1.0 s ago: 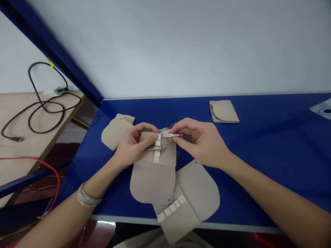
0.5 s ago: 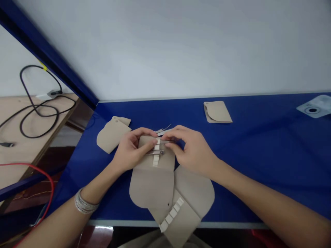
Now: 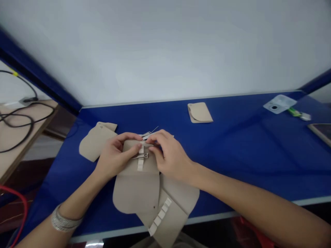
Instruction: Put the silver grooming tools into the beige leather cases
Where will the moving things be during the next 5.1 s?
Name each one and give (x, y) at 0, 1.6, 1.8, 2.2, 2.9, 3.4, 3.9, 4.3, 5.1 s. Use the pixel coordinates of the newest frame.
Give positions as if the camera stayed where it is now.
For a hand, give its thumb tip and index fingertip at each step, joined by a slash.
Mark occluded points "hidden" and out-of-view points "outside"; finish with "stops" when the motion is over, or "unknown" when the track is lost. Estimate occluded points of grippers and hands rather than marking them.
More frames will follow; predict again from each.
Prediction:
beige leather case: (137, 176) (108, 157) (126, 161) (143, 163) (143, 168) (142, 172) (144, 173) (136, 153) (133, 148)
silver nail clipper: (147, 145) (102, 125) (117, 130) (132, 136) (134, 140) (135, 142) (137, 143) (121, 132) (113, 123)
small silver nail clipper: hidden (143, 153) (155, 133) (154, 137) (148, 143) (142, 147) (136, 148) (123, 136) (115, 125)
left hand: (145, 144)/(142, 139) (107, 125)/(113, 118) (122, 133)/(124, 124) (138, 146)/(138, 129) (141, 150)/(142, 134) (141, 147)/(144, 136) (136, 147)/(145, 136) (124, 134)/(123, 123) (109, 131)/(117, 117)
right hand: (154, 146)/(147, 144) (146, 152)/(142, 151) (153, 139)/(152, 135) (148, 142)/(157, 134) (149, 141)/(148, 141) (147, 144)/(143, 145) (147, 154)/(132, 156) (166, 126)/(163, 123) (156, 138)/(153, 138)

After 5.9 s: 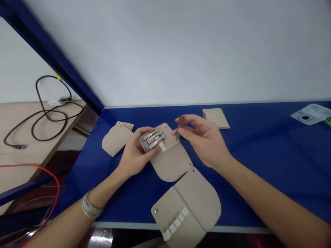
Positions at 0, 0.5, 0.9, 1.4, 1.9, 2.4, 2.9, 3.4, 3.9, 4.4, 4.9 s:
beige leather case: (167, 153) (168, 152) (159, 147) (141, 130) (147, 137) (161, 143) (163, 143) (154, 143) (142, 142) (129, 140) (129, 140)
beige leather case: (187, 209) (187, 209) (187, 209) (187, 209) (187, 209) (187, 209) (187, 209) (187, 209) (187, 209) (187, 209) (170, 175)
silver nail clipper: (149, 135) (151, 135) (144, 131) (120, 116) (130, 122) (144, 128) (145, 129) (139, 128) (137, 126) stops
small silver nail clipper: (153, 139) (154, 139) (146, 134) (122, 117) (132, 124) (147, 131) (148, 132) (141, 131) (138, 129) (134, 127) (134, 127)
flat silver nail file: (180, 127) (175, 132) (160, 140) (129, 119) (138, 127) (155, 135) (157, 135) (150, 133) (141, 132) (131, 132) hidden
thin silver ear pick: hidden hidden hidden hidden (172, 125) (167, 129) (169, 129) (157, 133) (145, 134) (132, 135) hidden
large silver nail clipper: (181, 136) (181, 136) (181, 136) (181, 136) (181, 136) hidden hidden hidden (185, 134) (177, 134) (184, 129)
left hand: (162, 148)/(154, 130) (164, 149)/(155, 131) (153, 140)/(146, 127) (124, 123)/(122, 112) (134, 127)/(133, 118) (157, 143)/(147, 124) (160, 143)/(149, 125) (152, 137)/(144, 124) unknown
right hand: (179, 127)/(174, 121) (176, 129)/(180, 122) (172, 134)/(171, 130) (169, 132)/(163, 132) (178, 125)/(171, 126) (170, 124)/(177, 116) (169, 128)/(172, 119) (164, 138)/(160, 129) (184, 137)/(186, 134) (175, 138)/(178, 134) (181, 135)/(179, 130)

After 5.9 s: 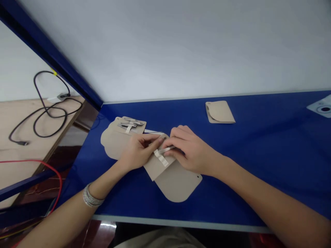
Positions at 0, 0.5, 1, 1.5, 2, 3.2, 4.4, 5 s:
beige leather case: (172, 172) (173, 180) (164, 193) (165, 172) (165, 166) (165, 169) (165, 190) (162, 169)
large silver nail clipper: (167, 149) (161, 161) (154, 170) (158, 154) (161, 148) (158, 152) (168, 167) (158, 151)
slanted silver nail clipper: (159, 142) (159, 142) (159, 142) (175, 129) (174, 136) (163, 145) (166, 162) (156, 147)
left hand: (164, 141)/(168, 141) (167, 145)/(168, 146) (167, 157)/(164, 159) (162, 159)/(161, 143) (161, 145)/(159, 136) (161, 144)/(160, 137) (168, 156)/(170, 151) (159, 141)/(158, 138)
right hand: (165, 150)/(164, 151) (163, 155)/(160, 162) (170, 135)/(165, 132) (170, 133)/(171, 130) (172, 135)/(171, 133) (163, 147)/(162, 151) (159, 133)/(159, 135) (173, 127)/(169, 129)

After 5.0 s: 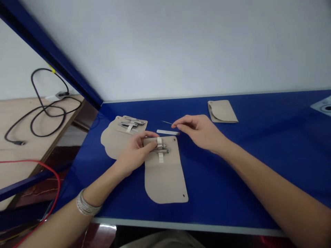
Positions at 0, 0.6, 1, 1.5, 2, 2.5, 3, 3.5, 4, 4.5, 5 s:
beige leather case: (165, 169) (166, 147) (167, 147) (159, 146) (148, 143) (151, 145) (162, 148) (164, 145) (162, 143) (165, 153) (118, 128)
large silver nail clipper: (160, 151) (157, 136) (157, 136) (151, 130) (143, 126) (146, 130) (155, 132) (155, 131) (153, 130) (157, 135) (106, 111)
slanted silver nail clipper: (159, 146) (154, 132) (154, 132) (147, 127) (140, 122) (143, 126) (151, 129) (151, 127) (150, 127) (155, 131) (104, 107)
thin silver ear pick: (170, 123) (174, 126) (172, 130) (155, 137) (146, 134) (149, 138) (159, 139) (162, 138) (160, 137) (161, 144) (111, 117)
flat silver nail file: (168, 132) (168, 132) (168, 132) (168, 132) (171, 133) (176, 125) (181, 122) (171, 128) (165, 131) (159, 138) (108, 113)
left hand: (162, 140)/(160, 137) (161, 137)/(156, 127) (160, 138)/(155, 127) (151, 132)/(144, 120) (143, 125)/(132, 114) (147, 129)/(138, 118) (156, 142)/(146, 121) (157, 140)/(146, 120) (156, 138)/(148, 122) (158, 140)/(155, 125) (107, 107)/(108, 105)
right hand: (176, 126)/(172, 128) (169, 133)/(173, 115) (168, 134)/(169, 121) (174, 128)/(170, 122) (180, 135)/(174, 134) (180, 130)/(176, 128) (179, 119)/(188, 107) (176, 123)/(187, 123) (173, 126)/(186, 128) (165, 135)/(169, 135) (159, 142)/(152, 133)

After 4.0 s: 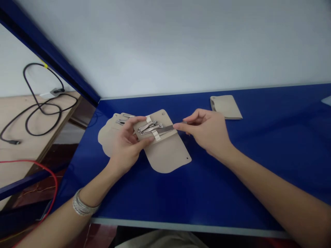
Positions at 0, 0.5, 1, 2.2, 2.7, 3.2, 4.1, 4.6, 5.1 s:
beige leather case: (162, 142) (165, 153) (115, 127) (157, 173) (160, 176) (163, 182) (160, 187) (167, 182) (167, 183)
large silver nail clipper: (152, 128) (156, 133) (101, 108) (160, 151) (165, 153) (167, 158) (166, 162) (168, 156) (168, 158)
slanted silver nail clipper: (148, 125) (153, 129) (99, 104) (159, 146) (164, 149) (166, 153) (165, 157) (168, 151) (168, 153)
thin silver ear pick: (160, 136) (161, 142) (107, 114) (161, 162) (165, 163) (168, 169) (165, 172) (171, 167) (171, 169)
flat silver nail file: (164, 130) (159, 137) (103, 111) (160, 156) (164, 158) (167, 164) (165, 167) (170, 161) (170, 165)
silver nail clipper: hidden hidden (143, 134) (184, 133) (175, 144) (173, 148) (168, 148) (171, 145) (170, 150)
left hand: (156, 137)/(147, 119) (158, 139)/(154, 122) (102, 104)/(103, 102) (160, 141)/(160, 137) (165, 143)/(165, 140) (170, 150)/(168, 145) (171, 149)/(168, 146) (172, 145)/(170, 140) (169, 143)/(171, 140)
right hand: (174, 124)/(187, 125) (165, 134)/(169, 133) (159, 140)/(151, 131) (183, 136)/(181, 125) (177, 143)/(175, 145) (178, 144)/(171, 148) (172, 145)/(166, 147) (181, 147)/(167, 148) (179, 150)/(171, 155)

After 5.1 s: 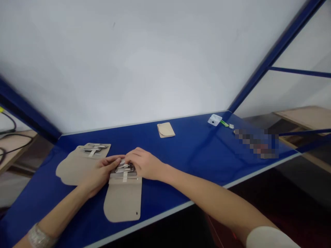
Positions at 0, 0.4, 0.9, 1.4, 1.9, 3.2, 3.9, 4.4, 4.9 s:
beige leather case: (124, 190) (122, 189) (124, 180) (125, 177) (132, 164) (124, 159) (129, 160) (128, 160) (123, 158)
large silver nail clipper: (124, 170) (121, 168) (118, 165) (119, 163) hidden hidden hidden hidden hidden
slanted silver nail clipper: (124, 167) (121, 164) (117, 161) (118, 159) hidden hidden hidden hidden hidden
silver nail clipper: (124, 163) (122, 162) (116, 157) (117, 155) hidden hidden hidden hidden hidden
left hand: (123, 158)/(127, 156) (123, 159)/(124, 157) (112, 154)/(116, 153) (114, 155)/(115, 152) (112, 157)/(110, 151) (123, 164)/(123, 152) (122, 160)/(121, 159) (120, 158)/(120, 158) (119, 157)/(117, 160)
right hand: (132, 162)/(125, 167) (133, 163)/(130, 171) (128, 151)/(126, 148) (128, 152)/(126, 147) (133, 160)/(132, 144) (128, 161)/(126, 154) (130, 162)/(129, 152) (129, 161)/(128, 152) (123, 171)/(128, 138)

